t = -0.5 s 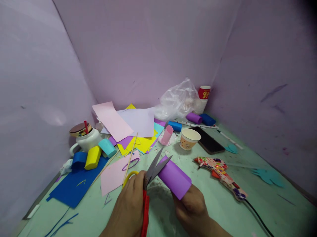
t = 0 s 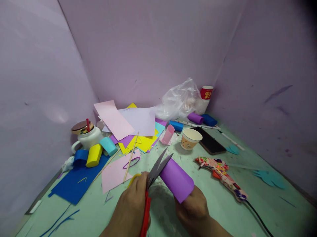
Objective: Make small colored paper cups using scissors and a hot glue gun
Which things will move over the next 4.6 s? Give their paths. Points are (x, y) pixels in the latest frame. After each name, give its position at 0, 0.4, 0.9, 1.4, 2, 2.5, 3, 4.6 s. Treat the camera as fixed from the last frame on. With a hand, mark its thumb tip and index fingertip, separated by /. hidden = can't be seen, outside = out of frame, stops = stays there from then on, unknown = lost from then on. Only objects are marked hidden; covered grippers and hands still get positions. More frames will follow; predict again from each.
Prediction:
red and yellow handled scissors: (147, 186) (127, 175) (132, 175) (133, 171) (123, 175) (123, 174) (123, 174) (126, 170)
purple paper cup: (169, 181) (163, 186) (153, 175) (173, 176) (178, 163) (161, 154) stops
yellow paper cup: (94, 155) (94, 155) (94, 155) (94, 155) (94, 155) (94, 155) (89, 155) (178, 176)
left hand: (142, 197)/(150, 173) (139, 168)/(137, 166) (141, 167)/(140, 163) (150, 171)/(142, 165) (123, 176)/(125, 174) (104, 160)/(101, 155) (87, 158)/(83, 158) (118, 184)/(124, 170)

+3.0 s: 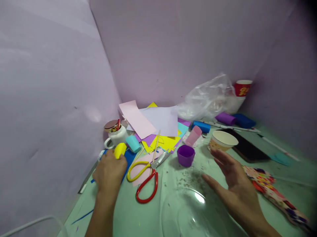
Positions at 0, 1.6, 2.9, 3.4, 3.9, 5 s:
red and yellow handled scissors: (151, 171) (151, 167) (180, 179) (179, 184) (181, 185) (171, 178)
yellow paper cup: (120, 151) (214, 182) (232, 179) (224, 188) (223, 192) (208, 205)
left hand: (120, 154)/(116, 153) (146, 180)/(150, 167) (177, 186)/(181, 162) (173, 188)/(177, 166) (172, 189)/(180, 168) (191, 182)/(180, 170)

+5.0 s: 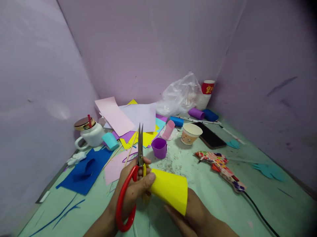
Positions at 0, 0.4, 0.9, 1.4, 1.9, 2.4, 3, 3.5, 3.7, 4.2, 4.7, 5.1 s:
red and yellow handled scissors: (139, 170) (143, 169) (147, 174) (150, 175) (151, 176) (151, 177) (149, 176) (152, 177) stops
yellow paper cup: (169, 189) (169, 181) (186, 168) (183, 171) (183, 174) (184, 174) (189, 167) (182, 176) (185, 175) (183, 177) (185, 177) (184, 172)
left hand: (154, 171)/(149, 162) (156, 173)/(152, 161) (144, 177)/(147, 157) (147, 186)/(153, 162) (144, 181)/(151, 162) (145, 183)/(152, 165) (148, 183)/(150, 162) (151, 189)/(153, 164) (151, 190)/(153, 164) (148, 185)/(152, 164) (144, 183)/(152, 166) (145, 186)/(154, 171)
right hand: (169, 206)/(157, 184) (172, 184)/(159, 177) (185, 163)/(174, 167) (181, 171)/(171, 184) (180, 175)/(175, 202) (182, 175)/(175, 201) (189, 166)/(180, 172) (179, 176)/(172, 200) (181, 175)/(173, 196) (181, 178)/(172, 202) (182, 183)/(173, 200) (182, 174)/(174, 190)

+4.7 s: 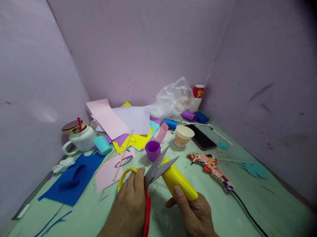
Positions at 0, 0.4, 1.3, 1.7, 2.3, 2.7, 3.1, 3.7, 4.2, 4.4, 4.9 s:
red and yellow handled scissors: (146, 184) (145, 183) (142, 180) (142, 181) (130, 175) (137, 180) (139, 179) (150, 185) (151, 185) (150, 185) (135, 177)
yellow paper cup: (178, 180) (177, 175) (176, 174) (175, 177) (161, 192) (165, 189) (185, 172) (185, 179) (184, 178) (183, 179) (182, 173)
left hand: (138, 189)/(145, 170) (138, 191)/(147, 175) (135, 192)/(144, 168) (136, 194)/(145, 168) (144, 182)/(140, 167) (154, 188)/(149, 174) (142, 180)/(145, 164) (150, 195)/(151, 169) (148, 193)/(151, 170) (145, 190)/(151, 169) (135, 185)/(139, 162)
right hand: (175, 187)/(166, 205) (175, 178)/(167, 194) (171, 183)/(165, 192) (172, 190)/(161, 185) (157, 207)/(150, 193) (160, 204)/(156, 198) (177, 175)/(176, 188) (173, 184)/(171, 196) (170, 183)/(167, 184) (170, 184)/(168, 184) (172, 181)/(171, 175)

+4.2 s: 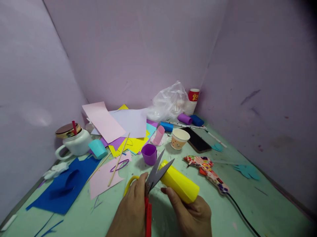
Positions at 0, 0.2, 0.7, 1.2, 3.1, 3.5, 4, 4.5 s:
red and yellow handled scissors: (147, 190) (146, 190) (131, 182) (141, 191) (127, 185) (133, 192) (138, 187) (148, 191)
yellow paper cup: (180, 182) (179, 183) (178, 176) (178, 182) (161, 209) (163, 192) (174, 183) (182, 179)
left hand: (144, 198)/(147, 174) (141, 195)/(147, 173) (131, 190)/(135, 166) (139, 202)/(144, 173) (145, 189)/(138, 175) (149, 193)/(145, 179) (143, 186)/(144, 177) (144, 201)/(150, 176)
right hand: (166, 188)/(163, 189) (166, 188)/(164, 188) (168, 185)/(167, 179) (172, 188)/(166, 186) unknown

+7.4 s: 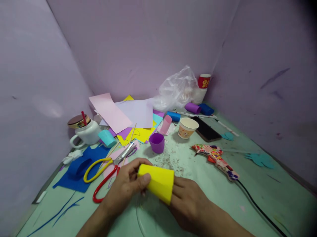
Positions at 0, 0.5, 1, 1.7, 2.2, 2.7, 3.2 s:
red and yellow handled scissors: (110, 169) (110, 169) (113, 164) hidden hidden (153, 173) (152, 175)
yellow paper cup: (157, 182) (163, 178) (177, 166) (179, 162) (183, 162) (182, 165) (181, 167)
left hand: (154, 175)/(152, 168) (152, 169)/(157, 169) (112, 171)/(114, 164) unknown
right hand: (165, 199)/(151, 198) (163, 190)/(162, 203) (177, 158)/(168, 162) (179, 156)/(171, 158) (180, 158)/(173, 159) (177, 166)/(167, 169) (176, 168)/(165, 174)

